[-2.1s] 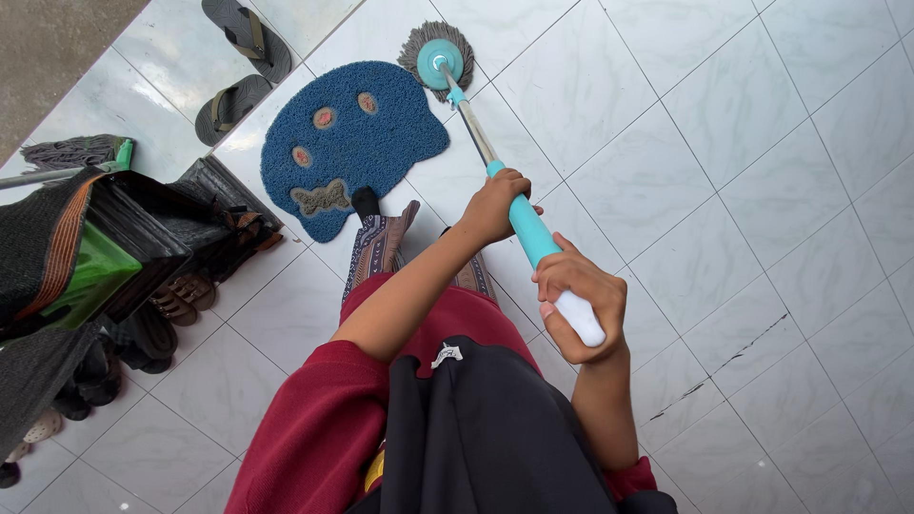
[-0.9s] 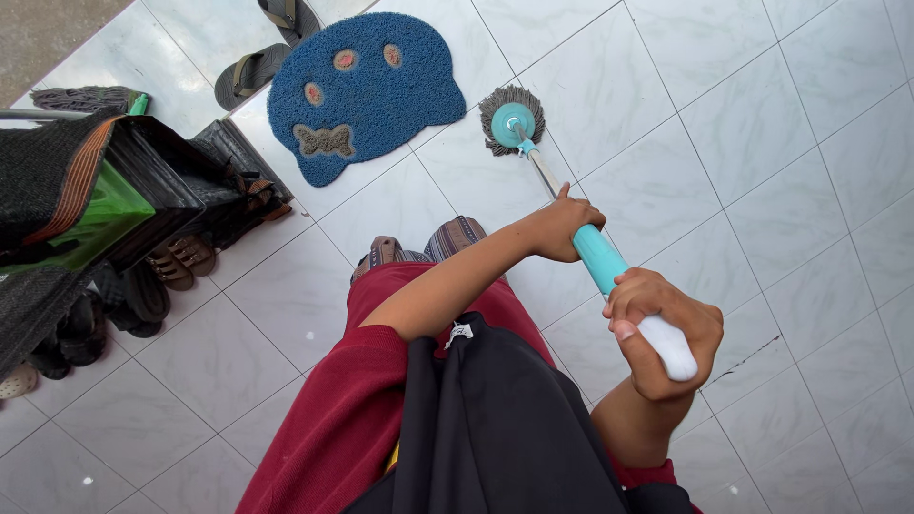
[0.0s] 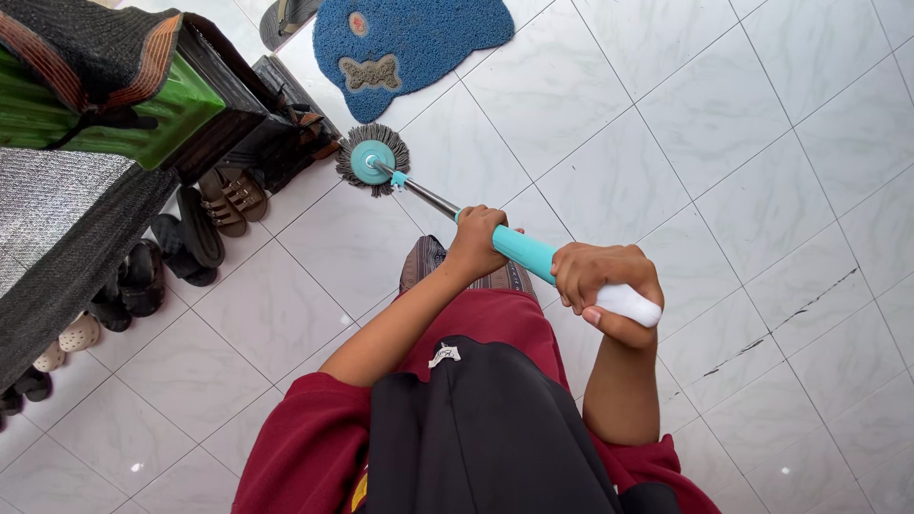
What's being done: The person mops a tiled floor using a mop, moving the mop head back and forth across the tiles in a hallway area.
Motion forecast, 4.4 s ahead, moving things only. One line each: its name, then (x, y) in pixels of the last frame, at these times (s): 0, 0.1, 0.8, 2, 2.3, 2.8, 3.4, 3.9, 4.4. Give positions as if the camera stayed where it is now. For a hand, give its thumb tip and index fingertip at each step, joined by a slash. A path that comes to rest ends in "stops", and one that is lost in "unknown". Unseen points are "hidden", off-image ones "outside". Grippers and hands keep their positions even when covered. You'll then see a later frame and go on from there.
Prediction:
turquoise spin mop with grey head: (506, 240) (516, 243) (694, 313) (707, 261) (690, 235) (621, 229) (602, 355) (626, 277) (632, 175)
left hand: (524, 235)/(505, 237) (531, 240)/(510, 240) (688, 324)/(672, 303) (687, 284)/(660, 268) (668, 258)/(647, 241) (616, 243)/(606, 227) (577, 344)/(583, 336) (607, 294)/(601, 275) (602, 195)/(615, 175)
right hand: (594, 317)/(596, 309) (608, 321)/(610, 313) (702, 400)/(723, 402) (785, 357)/(786, 354) (736, 317)/(742, 319) (596, 305)/(610, 305) (608, 464)/(622, 449) (607, 365)/(626, 361) (602, 234)/(616, 226)

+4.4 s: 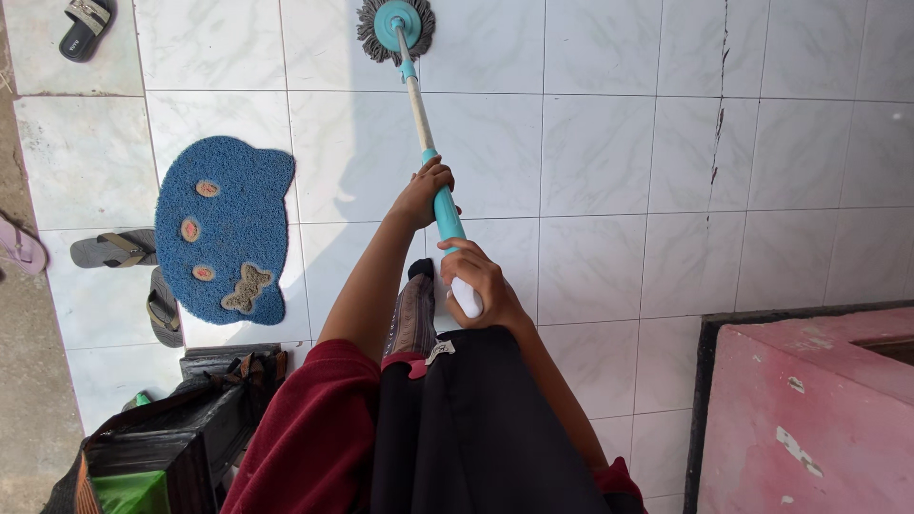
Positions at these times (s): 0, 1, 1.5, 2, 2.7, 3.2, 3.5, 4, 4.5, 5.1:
turquoise spin mop with grey head: (444, 203) (562, 388) (591, 410) (595, 406) (532, 265) (561, 233) (600, 143) (621, 15) (504, 88) (573, 213)
left hand: (457, 214)/(448, 191) (541, 373)/(547, 366) (565, 382)/(574, 374) (564, 384)/(569, 378) (532, 274)/(523, 255) (555, 254)/(545, 235) (589, 175)/(581, 161) (589, 58)/(598, 44) (482, 114)/(486, 96) (571, 226)/(565, 212)
right hand: (456, 294)/(454, 285) (559, 512)/outside outside outside (521, 368)/(530, 386) (582, 330)/(579, 346) (637, 209)/(634, 227) (722, 20)/(716, 55) (592, 101)/(601, 132) (650, 279)/(673, 304)

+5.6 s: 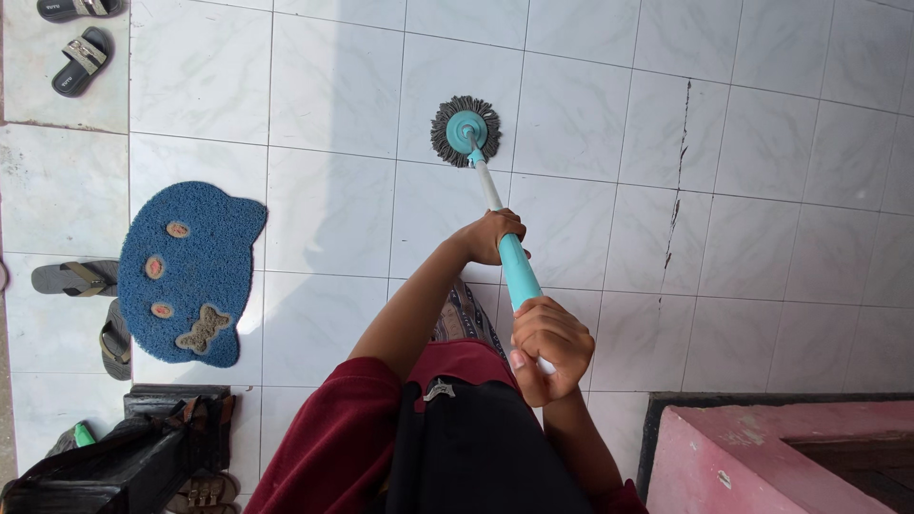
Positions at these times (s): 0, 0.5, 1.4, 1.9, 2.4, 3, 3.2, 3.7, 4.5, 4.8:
turquoise spin mop with grey head: (510, 247) (528, 169) outside outside (543, 94) (515, 27) outside outside outside (573, 80)
left hand: (527, 261)/(511, 249) (517, 190)/(521, 179) (490, 62)/(489, 52) (463, 43)/(476, 29) (530, 146)/(531, 134) (504, 90)/(509, 84) (466, 47)/(468, 35) (469, 24)/(461, 13) (482, 51)/(465, 36) (564, 141)/(554, 123)
right hand: (517, 350)/(533, 357) (580, 222)/(588, 238) outside/(516, 12) outside/(483, 2) (624, 100)/(627, 126) (550, 24)/(562, 56) outside/(478, 13) outside outside/(504, 2) (557, 92)/(571, 113)

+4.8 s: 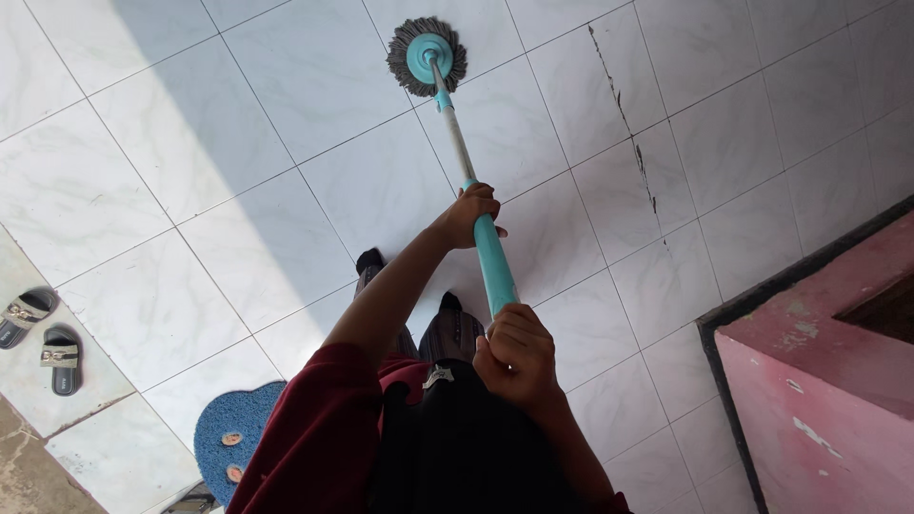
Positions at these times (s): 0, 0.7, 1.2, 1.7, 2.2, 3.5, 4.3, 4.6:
turquoise spin mop with grey head: (484, 228) (641, 346) (474, 354) (374, 409) (576, 448) outside outside (715, 482)
left hand: (504, 238)/(486, 225) (619, 340)/(629, 330) (467, 329)/(466, 317) (378, 371)/(367, 363) (565, 411)/(563, 395) (471, 459)/(466, 452) (703, 480)/(691, 470) (691, 437)/(684, 427)
right hand: (482, 339)/(506, 365) (765, 484)/(748, 500) (594, 435)/(605, 448) (430, 495)/(442, 500) outside outside outside outside

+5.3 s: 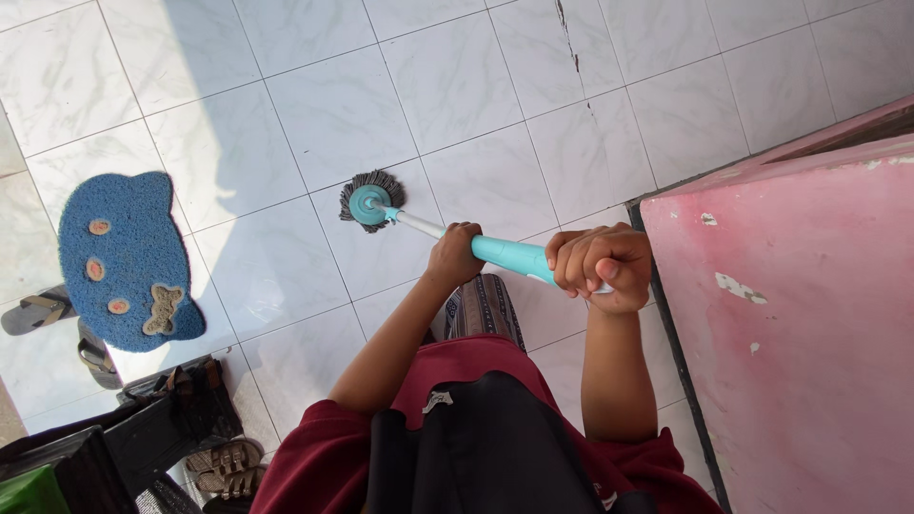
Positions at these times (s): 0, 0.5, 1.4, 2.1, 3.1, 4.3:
turquoise spin mop with grey head: (483, 247) (386, 305) (667, 253) (563, 175) (571, 97) outside
left hand: (479, 254)/(478, 246) (381, 299)/(380, 291) (650, 267)/(654, 248) (550, 196)/(551, 180) (576, 144)/(577, 130) (620, 5)/outside
right hand: (605, 266)/(599, 288) (440, 330)/(447, 349) (780, 323)/(768, 341) (656, 215)/(653, 240) (564, 114)/(585, 117) outside

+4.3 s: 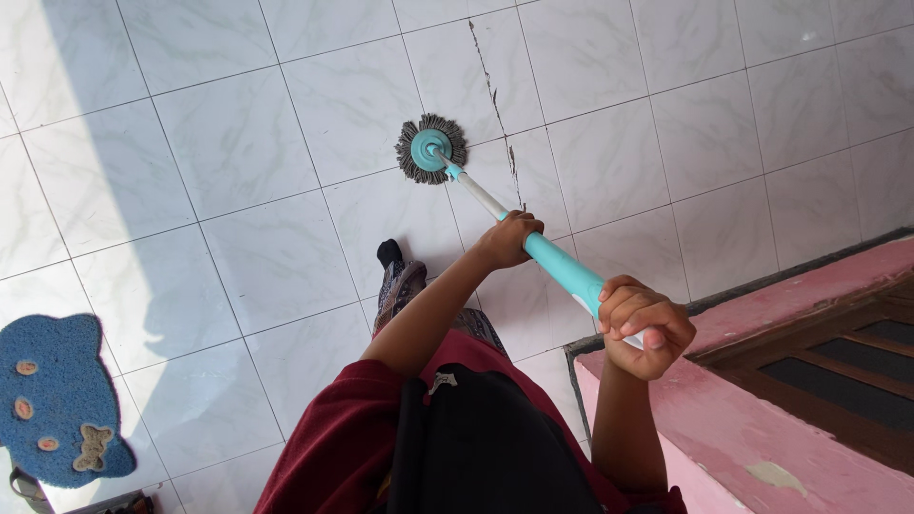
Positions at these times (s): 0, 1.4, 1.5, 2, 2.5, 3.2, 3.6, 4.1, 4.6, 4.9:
turquoise spin mop with grey head: (536, 246) (466, 104) (472, 89) outside outside (343, 99) (327, 158) (496, 159) (509, 155) (496, 89)
left hand: (535, 256)/(534, 242) (472, 149)/(478, 138) (479, 137)/(481, 126) (515, 43)/(518, 32) (510, 29)/(516, 15) (363, 135)/(361, 118) (342, 178)/(338, 166) (520, 179)/(502, 172) (510, 177)/(513, 165) (500, 119)/(503, 113)
right hand: (653, 328)/(631, 329) (451, 151)/(468, 150) (462, 131)/(478, 129) outside outside (387, 113)/(397, 108) (376, 190)/(380, 184) (516, 223)/(520, 218) (559, 221)/(558, 214) (560, 133)/(559, 119)

